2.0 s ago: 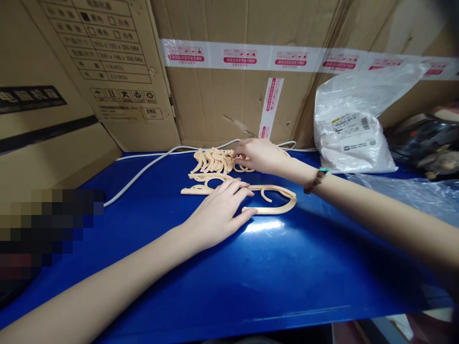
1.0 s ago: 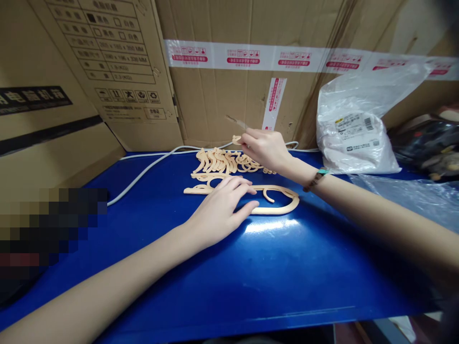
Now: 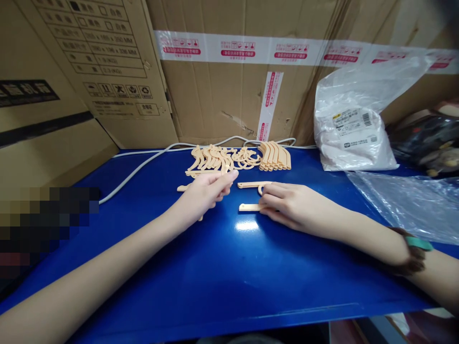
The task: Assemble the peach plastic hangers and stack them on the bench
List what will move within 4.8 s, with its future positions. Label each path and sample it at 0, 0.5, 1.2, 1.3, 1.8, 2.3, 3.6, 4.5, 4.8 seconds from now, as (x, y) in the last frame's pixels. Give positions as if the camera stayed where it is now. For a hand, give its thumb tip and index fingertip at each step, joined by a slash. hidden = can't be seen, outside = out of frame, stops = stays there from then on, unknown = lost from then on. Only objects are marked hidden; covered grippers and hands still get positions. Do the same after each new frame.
peach plastic folding hanger: (265, 194) (269, 190) (277, 181) (276, 182) (276, 183) (276, 185) (274, 189) (273, 189) (269, 182)
small peach plastic hanger clip: (224, 171) (234, 179) (240, 191) (241, 191) (238, 197) (240, 202) (235, 207) (235, 209) (233, 205)
left hand: (238, 172)/(224, 191) (238, 180)/(233, 197) (245, 189)/(231, 205) (245, 190)/(231, 206) (250, 205)/(232, 208) (247, 201)/(232, 201) (244, 207)/(229, 209) (244, 209)/(229, 213) (244, 203)/(230, 207)
right hand: (263, 211)/(265, 212) (261, 210)/(263, 211) (263, 202)/(255, 196) (262, 203)/(254, 195) (263, 206)/(253, 196) (263, 208)/(253, 200) (262, 212)/(251, 204) (263, 214)/(253, 210) (264, 204)/(264, 192)

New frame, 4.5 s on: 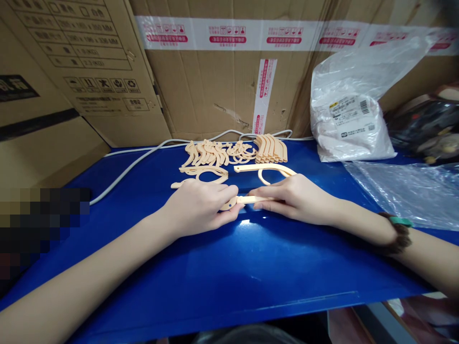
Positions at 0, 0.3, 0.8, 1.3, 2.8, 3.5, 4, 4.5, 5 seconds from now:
peach plastic folding hanger: (267, 182) (262, 175) (258, 177) (256, 186) (260, 181) (260, 185) (254, 207) (245, 213) (232, 208)
small peach plastic hanger clip: (229, 204) (227, 199) (223, 196) (223, 206) (248, 197) (239, 200) (242, 199) (242, 195) (236, 192)
left hand: (238, 203)/(223, 208) (238, 198)/(223, 202) (233, 193)/(221, 198) (222, 212)/(223, 210) (223, 193)/(238, 200) (236, 204)/(240, 203) (233, 199)/(244, 193) (240, 203)/(241, 195) (230, 199)/(244, 194)
right hand: (258, 208)/(248, 204) (258, 197)/(258, 186) (266, 175)/(263, 179) (265, 180)/(260, 181) (269, 176)/(264, 174) (267, 184)/(270, 188) (256, 216)/(270, 215) (248, 245)/(256, 230) (250, 222)/(247, 211)

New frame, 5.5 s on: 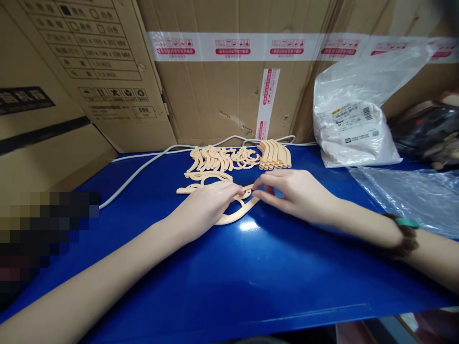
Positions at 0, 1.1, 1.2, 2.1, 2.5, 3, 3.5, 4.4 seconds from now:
peach plastic folding hanger: (234, 205) (236, 206) (236, 206) (238, 208) (240, 208) (242, 207) (247, 210) (249, 199)
small peach plastic hanger clip: hidden hidden hidden (269, 174) (277, 200) (280, 203) (276, 191) (281, 197)
left hand: (235, 198)/(244, 197) (227, 202)/(246, 197) (228, 203)/(245, 196) (237, 201)/(248, 202) (237, 200)/(249, 201) (238, 195)/(245, 196) (268, 231)/(270, 209) (261, 211)/(256, 214)
right hand: (257, 192)/(255, 192) (215, 148)/(225, 145) (217, 149)/(225, 144) (269, 181)/(277, 188) (274, 203)/(281, 205) (279, 207)/(287, 211) (281, 192)/(285, 202) (281, 198)/(287, 208)

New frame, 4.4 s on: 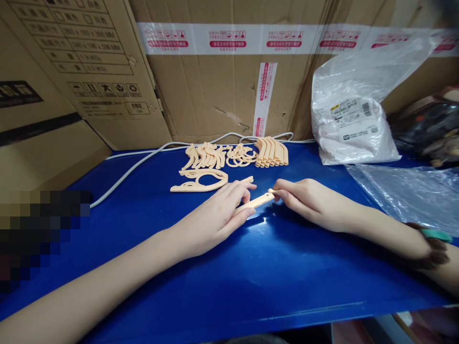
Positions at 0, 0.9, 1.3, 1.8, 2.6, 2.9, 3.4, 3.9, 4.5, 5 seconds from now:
peach plastic folding hanger: (242, 197) (243, 197) (243, 197) (243, 199) (245, 200) (244, 201) (246, 204) (243, 211) (243, 211) (241, 214)
small peach plastic hanger clip: (275, 195) (275, 197) (274, 198) (278, 200) (284, 205) (286, 207) (290, 212) (293, 231) (288, 223) (277, 232)
left hand: (254, 210)/(249, 213) (251, 210)/(258, 207) (252, 212)/(257, 211) (253, 215)/(255, 218) (253, 217)/(256, 221) (254, 216)/(256, 222) (256, 221)/(254, 222) (244, 205)/(252, 195) stops
right hand: (275, 196)/(281, 206) (269, 204)/(271, 209) (272, 206)/(273, 206) (272, 210)/(268, 207) (269, 213)/(265, 215) (270, 213)/(266, 216) (273, 223)/(279, 221) (275, 261)/(272, 230) (280, 253)/(265, 215) (274, 273)/(258, 227)

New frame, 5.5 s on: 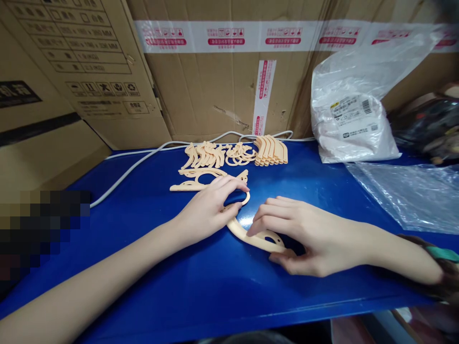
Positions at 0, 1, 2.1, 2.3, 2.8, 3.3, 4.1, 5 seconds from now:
peach plastic folding hanger: (240, 212) (246, 209) (262, 220) (264, 220) (256, 193) (257, 193) (232, 168) (202, 175)
small peach plastic hanger clip: (242, 179) (245, 189) (248, 207) (249, 207) (238, 184) (239, 184) hidden hidden
small peach plastic hanger clip: (269, 237) (262, 213) (245, 224) (245, 222) (237, 202) (236, 202) (213, 180) hidden
left hand: (239, 203)/(250, 195) (231, 196)/(248, 192) (256, 253)/(253, 184) (256, 245)/(258, 190) (251, 218)/(250, 172) (249, 223)/(252, 171) (226, 190)/(228, 149) (201, 186)/(200, 159)
right hand: (276, 255)/(255, 243) (270, 209)/(265, 208) (269, 243)/(247, 203) (272, 202)/(262, 188) (272, 186)/(278, 200) (272, 190)/(277, 200) (281, 173)/(263, 181) (273, 210)/(262, 194)

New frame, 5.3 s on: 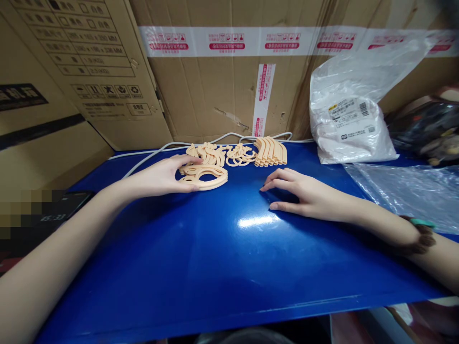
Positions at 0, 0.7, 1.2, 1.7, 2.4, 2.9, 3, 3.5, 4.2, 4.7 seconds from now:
left hand: (204, 185)/(203, 161) (203, 186)/(202, 161) (203, 186)/(202, 161) (204, 186)/(201, 161) (174, 192)/(174, 184) (178, 190)/(171, 189) (179, 190)/(170, 190) (161, 177)/(170, 171) (246, 220)/(258, 205) (245, 220)/(257, 205)
right hand: (272, 210)/(261, 194) (273, 210)/(262, 194) (273, 209)/(261, 195) (273, 209)/(262, 195) (273, 209)/(262, 195) (273, 209)/(262, 195) (273, 209)/(263, 195) (273, 209)/(262, 194) (273, 208)/(262, 195) (272, 185)/(265, 177)

